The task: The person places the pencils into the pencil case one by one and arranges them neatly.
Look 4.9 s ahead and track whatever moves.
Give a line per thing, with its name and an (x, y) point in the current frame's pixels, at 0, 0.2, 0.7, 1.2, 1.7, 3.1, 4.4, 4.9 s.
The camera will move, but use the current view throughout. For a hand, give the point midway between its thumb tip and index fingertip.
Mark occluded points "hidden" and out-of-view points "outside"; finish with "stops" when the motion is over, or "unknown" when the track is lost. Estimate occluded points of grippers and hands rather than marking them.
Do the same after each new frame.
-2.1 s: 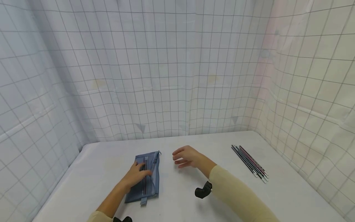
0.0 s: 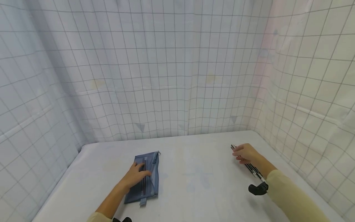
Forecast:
dark pencil with white tip: (243, 162) (243, 162) (244, 161) (242, 161) (242, 160) (219, 157) (190, 163) (180, 165)
right hand: (228, 152) (231, 153) (235, 157) (234, 159) (233, 156) (211, 152) (182, 157) (172, 160)

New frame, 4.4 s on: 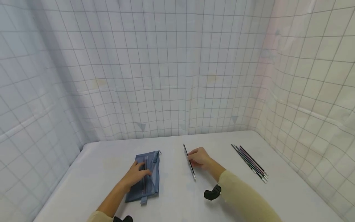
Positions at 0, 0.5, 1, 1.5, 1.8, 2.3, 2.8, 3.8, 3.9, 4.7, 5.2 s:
dark pencil with white tip: (190, 162) (180, 165) (169, 169) (159, 173) (153, 176) (149, 174) hidden hidden hidden hidden hidden
right hand: (182, 157) (172, 159) (161, 164) (151, 167) (149, 166) (146, 168) (150, 163) (167, 155) (168, 154) (184, 150) (197, 148)

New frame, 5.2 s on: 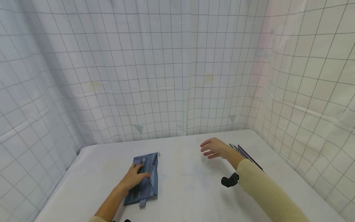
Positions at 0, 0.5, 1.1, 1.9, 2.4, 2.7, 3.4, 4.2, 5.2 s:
dark pencil with white tip: (242, 158) (242, 158) (242, 158) (242, 158) (241, 158) (240, 158) (236, 152) (223, 154) (203, 160)
right hand: (195, 148) (210, 148) (226, 148) (235, 154) (233, 155) (232, 155) (229, 149) (216, 150) (196, 156)

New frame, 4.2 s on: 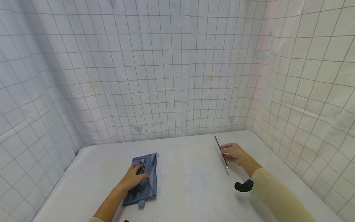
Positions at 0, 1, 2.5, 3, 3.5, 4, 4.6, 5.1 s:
dark pencil with white tip: (222, 155) (202, 160) (174, 169) (168, 172) (156, 173) (149, 175) (147, 177) hidden
right hand: (215, 151) (195, 156) (167, 166) (160, 168) (149, 170) (144, 170) (146, 166) (151, 165)

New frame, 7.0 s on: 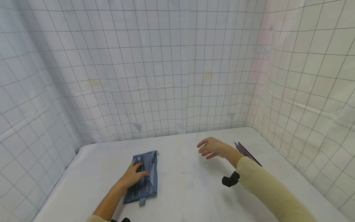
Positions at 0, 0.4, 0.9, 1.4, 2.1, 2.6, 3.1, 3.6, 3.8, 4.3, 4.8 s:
dark striped pencil with white tip: (249, 162) (249, 162) (249, 162) (249, 162) (246, 161) (247, 163) (247, 160) (239, 157) (232, 158) (217, 159) (208, 161)
right hand: (193, 149) (204, 148) (219, 144) (232, 146) (235, 153) (235, 154) (233, 152) (227, 147) (221, 147) (208, 149) (198, 151)

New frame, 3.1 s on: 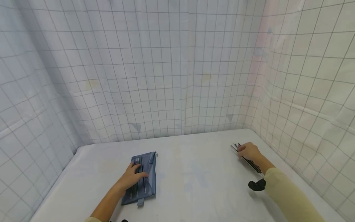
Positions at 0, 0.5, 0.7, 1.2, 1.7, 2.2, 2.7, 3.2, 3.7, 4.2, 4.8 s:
dark striped pencil with white tip: (245, 161) (238, 158) (231, 158) (216, 160) (206, 162) (196, 165) (181, 167) (173, 169) (165, 173) (157, 173) (148, 174)
right hand: (232, 153) (225, 148) (220, 148) (206, 149) (197, 152) (186, 154) (172, 157) (165, 158) (156, 162) (149, 163) (145, 164)

